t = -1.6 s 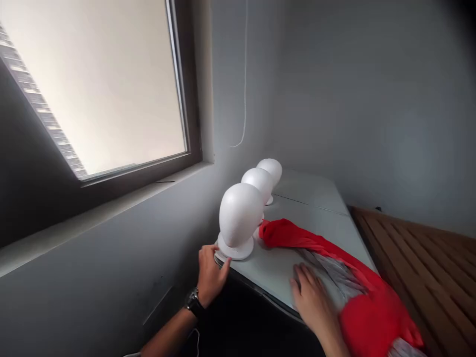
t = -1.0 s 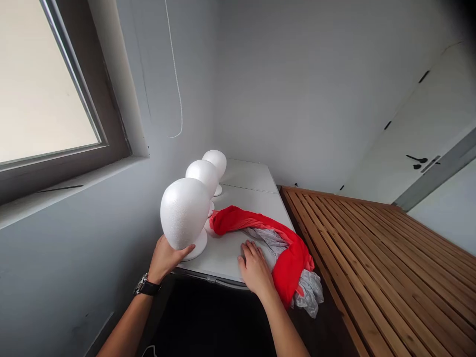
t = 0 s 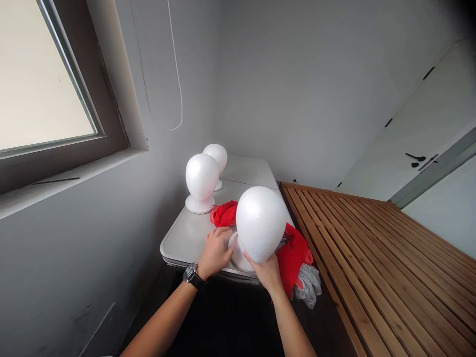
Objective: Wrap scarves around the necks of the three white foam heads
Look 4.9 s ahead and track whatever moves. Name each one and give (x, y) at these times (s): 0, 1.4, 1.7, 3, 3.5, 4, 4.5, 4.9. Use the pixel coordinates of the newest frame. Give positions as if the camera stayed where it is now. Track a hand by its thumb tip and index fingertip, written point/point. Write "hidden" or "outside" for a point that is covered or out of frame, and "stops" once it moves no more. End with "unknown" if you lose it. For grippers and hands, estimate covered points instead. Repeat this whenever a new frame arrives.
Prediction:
bright red scarf: (294, 246) (393, 139) (401, 165) (247, 274) (243, 275) (244, 271) (233, 259) (229, 261)
right hand: (246, 252)/(254, 237) (379, 134)/(370, 154) (391, 165)/(399, 187) (259, 265)/(259, 260) (257, 277)/(259, 271) (258, 272)/(255, 272) (267, 270)/(267, 265) (268, 269)/(268, 265)

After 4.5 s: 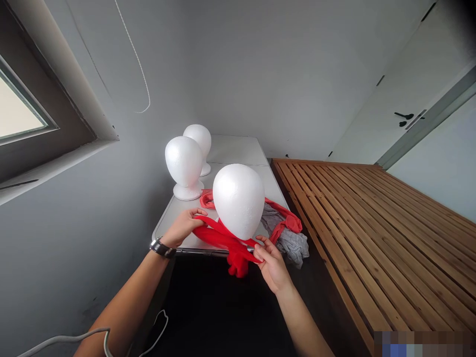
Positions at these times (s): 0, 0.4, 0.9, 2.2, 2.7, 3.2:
white foam head: (238, 201) (238, 201) (238, 201) (240, 188) (342, 149) hidden
bright red scarf: (225, 239) (222, 241) (210, 244) (226, 221) (275, 199) (253, 154)
left hand: (206, 222)/(207, 217) (193, 225)/(198, 220) (190, 224)/(185, 215) (223, 219)/(227, 209) (233, 211)/(232, 214) (251, 162)/(251, 150)
right hand: (256, 244)/(257, 239) (257, 243)/(258, 239) (250, 243)/(250, 241) (236, 229)/(244, 205) (304, 184)/(318, 174) unknown

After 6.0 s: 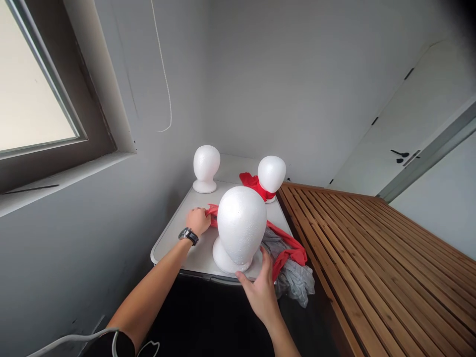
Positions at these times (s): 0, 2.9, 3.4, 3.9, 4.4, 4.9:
coral pink scarf: (284, 239) (310, 127) (311, 144) (299, 143) (259, 179) (259, 175)
right hand: (242, 270)/(261, 247) (367, 102)/(348, 122) (313, 142)/(315, 147) (345, 188)/(354, 194) (293, 191)/(296, 194) (295, 177)/(298, 181)

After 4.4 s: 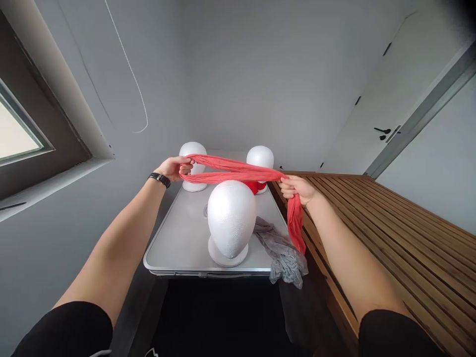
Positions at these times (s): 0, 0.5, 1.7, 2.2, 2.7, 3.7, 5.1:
white foam head: (231, 221) (231, 221) (231, 221) (231, 221) (231, 221) (231, 221) (210, 218)
coral pink scarf: (245, 172) (245, 167) (199, 234) (236, 273) (216, 270) (223, 268) (223, 270)
left hand: (192, 160)/(188, 161) (184, 145)/(175, 151) (179, 215)/(188, 226) (222, 269)/(223, 264) (231, 278)/(235, 270) (217, 253)/(209, 264) (261, 317)/(256, 334)
right hand: (278, 179)/(282, 182) (278, 165)/(282, 168) (257, 230)/(257, 238) (245, 253)/(249, 252) (228, 269)/(230, 247) (237, 265)/(237, 263) (200, 226)/(210, 193)

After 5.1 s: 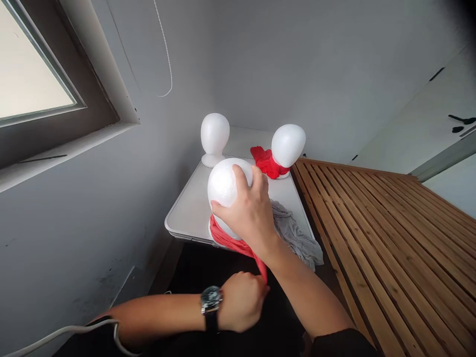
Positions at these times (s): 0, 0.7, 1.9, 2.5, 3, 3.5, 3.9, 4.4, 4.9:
white foam head: (231, 193) (235, 193) (316, 159) (298, 166) (295, 168) (299, 163) stops
white foam head: (215, 137) (215, 137) (215, 137) (215, 137) (215, 137) (216, 135) (213, 133) (236, 181) (245, 181)
coral pink scarf: (234, 244) (220, 238) (285, 184) (278, 191) stops
left hand: (270, 292)/(263, 305) (201, 263)/(186, 283) (258, 179)/(247, 181) (249, 170)/(246, 174) (213, 167)/(206, 168) (218, 158)/(206, 146) (217, 156)/(210, 149) (241, 220)/(235, 207) unknown
right hand: (221, 200)/(235, 167) (226, 200)/(240, 167) (303, 156)/(337, 129) (289, 163)/(310, 143) (289, 162)/(309, 143) (290, 211)/(310, 194) (255, 255)/(254, 241) (248, 247)/(252, 231) (246, 242)/(259, 225)

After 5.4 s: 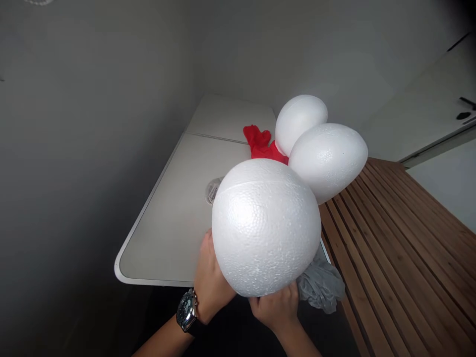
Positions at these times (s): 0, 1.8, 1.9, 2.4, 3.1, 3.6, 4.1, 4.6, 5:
white foam head: (266, 228) (233, 229) (240, 228) (257, 223) (247, 227) (246, 231) (253, 240) (240, 225) (254, 236)
left hand: (248, 258)/(240, 233) (234, 271)/(233, 263) (238, 267)/(238, 257) (249, 260)/(243, 237) (238, 265)/(229, 235) (238, 265)/(231, 233) (242, 271)/(227, 230) (228, 266)/(221, 230) (237, 271)/(228, 244)
right hand: (253, 287)/(260, 287) (241, 289)/(268, 253) (240, 288)/(267, 252) (245, 280)/(266, 252) (230, 291)/(263, 260) (236, 289)/(264, 265) (241, 294)/(265, 264) (248, 286)/(267, 260) (243, 274)/(251, 248)

